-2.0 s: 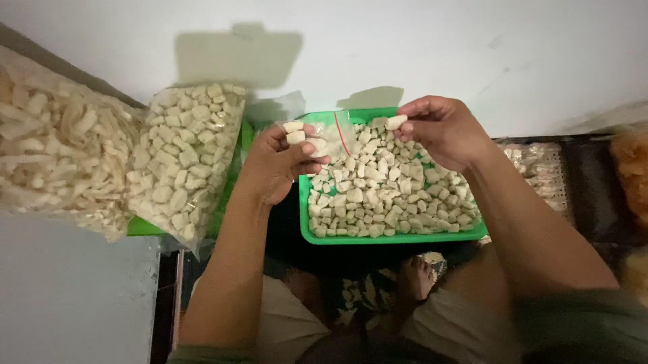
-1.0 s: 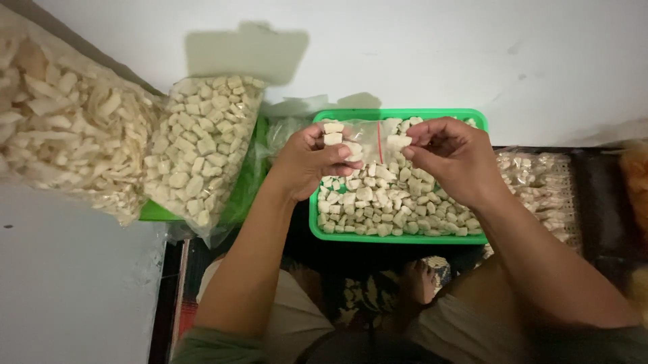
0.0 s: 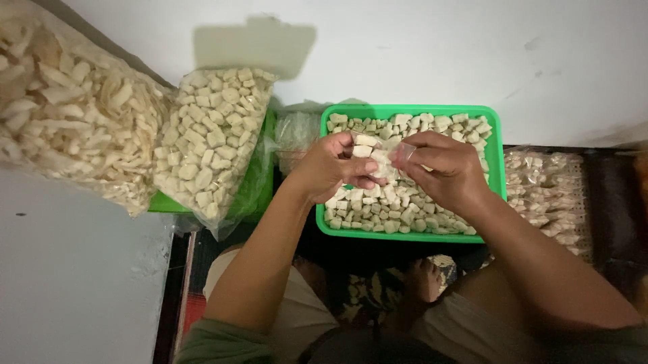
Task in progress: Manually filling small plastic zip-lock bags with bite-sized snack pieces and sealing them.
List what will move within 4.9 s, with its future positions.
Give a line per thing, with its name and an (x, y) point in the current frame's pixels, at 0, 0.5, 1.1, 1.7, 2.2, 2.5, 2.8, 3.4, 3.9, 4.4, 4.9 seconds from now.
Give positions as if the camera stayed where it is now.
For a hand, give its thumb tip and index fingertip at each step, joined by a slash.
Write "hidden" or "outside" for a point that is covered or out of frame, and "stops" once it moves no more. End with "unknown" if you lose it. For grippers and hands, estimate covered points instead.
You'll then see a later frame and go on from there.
small clear zip-lock bag with red strip: (383, 160) (383, 158) (371, 152) (353, 135) (352, 136) (348, 136) (349, 136) (350, 135) (349, 135) (352, 134) (354, 135)
cream snack piece: hidden hidden hidden hidden hidden hidden hidden hidden hidden (421, 146) (434, 134)
left hand: (377, 167)/(372, 155) (374, 163)/(372, 151) (365, 155)/(365, 142) (343, 141)/(343, 129) (340, 142)/(341, 131) (336, 141)/(337, 131) (338, 141)/(339, 130) (338, 141)/(339, 130) (338, 140)/(337, 129) (340, 140)/(340, 127) (344, 140)/(345, 127)
right hand: (400, 160)/(397, 158) (398, 159)/(395, 161) (418, 147)/(418, 138) (466, 132)/(462, 124) (449, 143)/(441, 136) (443, 146)/(437, 139) (432, 161)/(425, 157) (420, 168)/(416, 161) (404, 172)/(400, 165) (426, 157)/(426, 142) (436, 146)/(443, 133)

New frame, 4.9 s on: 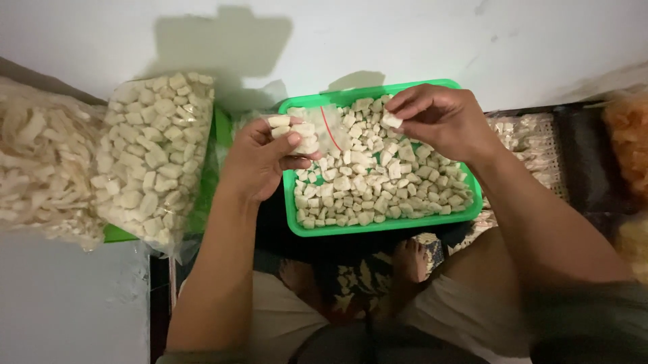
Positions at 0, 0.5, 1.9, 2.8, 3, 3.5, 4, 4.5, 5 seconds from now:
small clear zip-lock bag with red strip: (310, 131) (315, 133) (341, 148) (346, 157) (346, 157) (345, 158) (344, 157) (330, 146) (327, 139)
cream snack piece: (392, 120) (397, 120) (362, 138) (348, 146) (347, 146) (338, 143) (334, 143) (315, 136) (314, 128)
left hand: (299, 139)/(299, 125) (301, 139)/(301, 127) (333, 153)/(334, 140) (337, 159)/(338, 145) (338, 160)/(339, 148) (338, 160)/(335, 148) (333, 152)/(332, 132) (320, 147)/(315, 128) (313, 137)/(312, 126)
right hand: (396, 132)/(401, 118) (401, 127)/(395, 105) (369, 148)/(365, 136) (363, 152)/(359, 150) (362, 150)/(365, 151) (375, 145)/(354, 144) (375, 145)/(346, 139) (406, 124)/(394, 120) (470, 108)/(465, 103)

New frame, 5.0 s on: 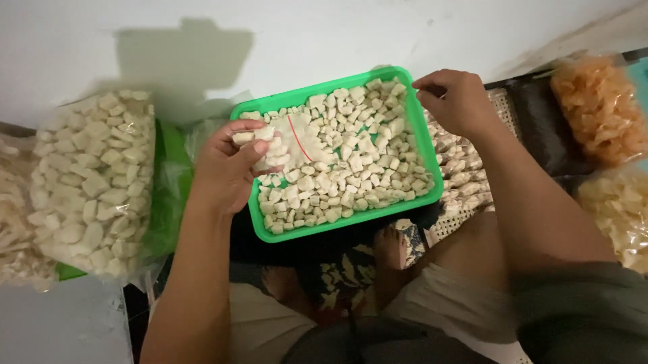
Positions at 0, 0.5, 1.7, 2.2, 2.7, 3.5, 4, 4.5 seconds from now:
left hand: (264, 141)/(263, 130) (269, 139)/(265, 125) (267, 142)/(262, 126) (264, 148)/(259, 133) (260, 154)/(255, 138) (263, 148)/(263, 134) stops
right hand: (421, 93)/(416, 88) (397, 117)/(395, 114) (388, 130)/(388, 126) (378, 152)/(373, 149) (371, 163)/(368, 157) (367, 187)/(363, 190) (346, 188)/(345, 184) (351, 209)/(308, 214)

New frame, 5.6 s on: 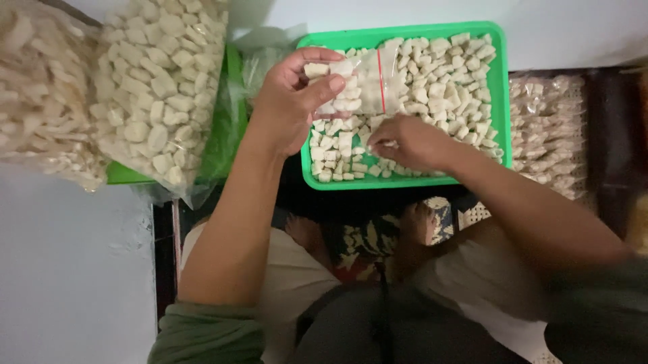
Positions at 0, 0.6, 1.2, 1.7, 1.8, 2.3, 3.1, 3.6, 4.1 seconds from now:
small clear zip-lock bag with red strip: (356, 84) (361, 87) (370, 98) (379, 107) (380, 107) (384, 108) (385, 112) stops
cream snack piece: (341, 68) (348, 72) (362, 81) (372, 89) (374, 90) (376, 92) (379, 97) stops
cream snack piece: hidden (422, 88) (410, 101) (397, 113) (397, 113) (398, 113) (393, 119) (394, 120) (389, 123)
left hand: (343, 78)/(341, 64) (349, 84)/(342, 63) (362, 91)/(357, 71) (375, 97)/(369, 81) (378, 97)/(370, 78) (378, 119)/(370, 81) (379, 123)/(374, 88) (371, 132)/(372, 84) (373, 133)/(373, 90)
right hand: (372, 150)/(368, 147) (425, 99)/(428, 78) (415, 112)/(417, 90) (407, 114)/(408, 102) (406, 114)/(408, 104) (410, 111)/(410, 98) (404, 119)/(409, 108) (404, 121)/(405, 108) (395, 125)/(395, 115)

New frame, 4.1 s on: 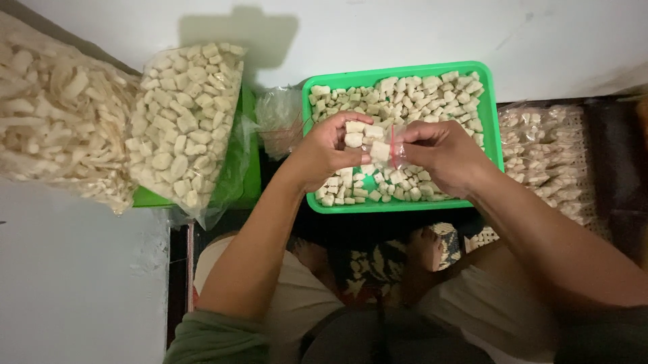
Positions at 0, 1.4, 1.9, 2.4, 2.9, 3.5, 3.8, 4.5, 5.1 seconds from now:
small clear zip-lock bag with red strip: (377, 145) (377, 145) (377, 145) (376, 144) (370, 132) (353, 122) (346, 117) (345, 119) (360, 128)
cream snack piece: (374, 131) (380, 131) (380, 132) (377, 133) (365, 120) (346, 108) (338, 104) (337, 106) (350, 113)
left hand: (368, 161)/(368, 123) (361, 131)/(372, 116) (359, 131)/(369, 117) (370, 150)/(371, 114) (362, 141)/(360, 106) (344, 127)/(344, 101) (332, 123)/(336, 95) (337, 129)/(335, 95) (348, 137)/(345, 103)
right hand: (386, 154)/(386, 145) (387, 154)/(388, 145) (391, 159)/(383, 150) (391, 160)/(382, 151) (408, 139)/(402, 128) (391, 171)/(387, 171) (383, 179)/(383, 177) (382, 184)/(381, 177) (411, 134)/(419, 120)

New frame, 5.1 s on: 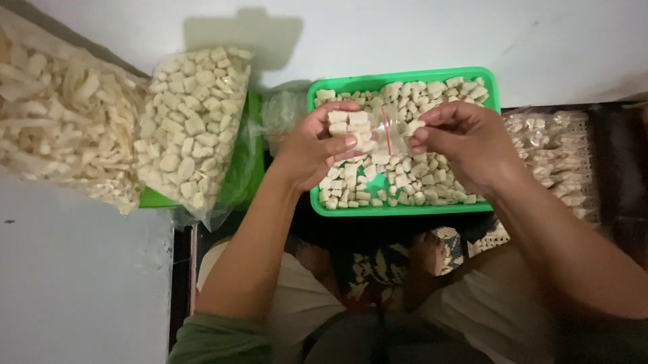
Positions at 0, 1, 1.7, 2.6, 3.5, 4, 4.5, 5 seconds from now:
small clear zip-lock bag with red strip: (367, 132) (381, 146) (383, 151) (385, 153) (390, 162) (390, 165) (389, 162) (392, 159)
cream snack piece: (357, 117) (380, 135) (383, 141) (383, 140) hidden hidden hidden hidden
cream snack piece: (414, 127) (391, 153) (391, 155) (390, 154) hidden hidden hidden hidden
left hand: (355, 141)/(353, 107) (378, 159)/(378, 126) (376, 148)/(382, 127) (378, 161)/(381, 134) (379, 164)/(392, 135) (379, 169)/(394, 139) (377, 175)/(390, 136) (393, 181)/(395, 129)
right hand: (418, 139)/(426, 126) (403, 155)/(406, 141) (396, 160)/(404, 148) (396, 155)/(405, 150) (408, 169)/(410, 166) (406, 173)/(411, 172) (402, 171)/(402, 169) (409, 163)/(410, 162)

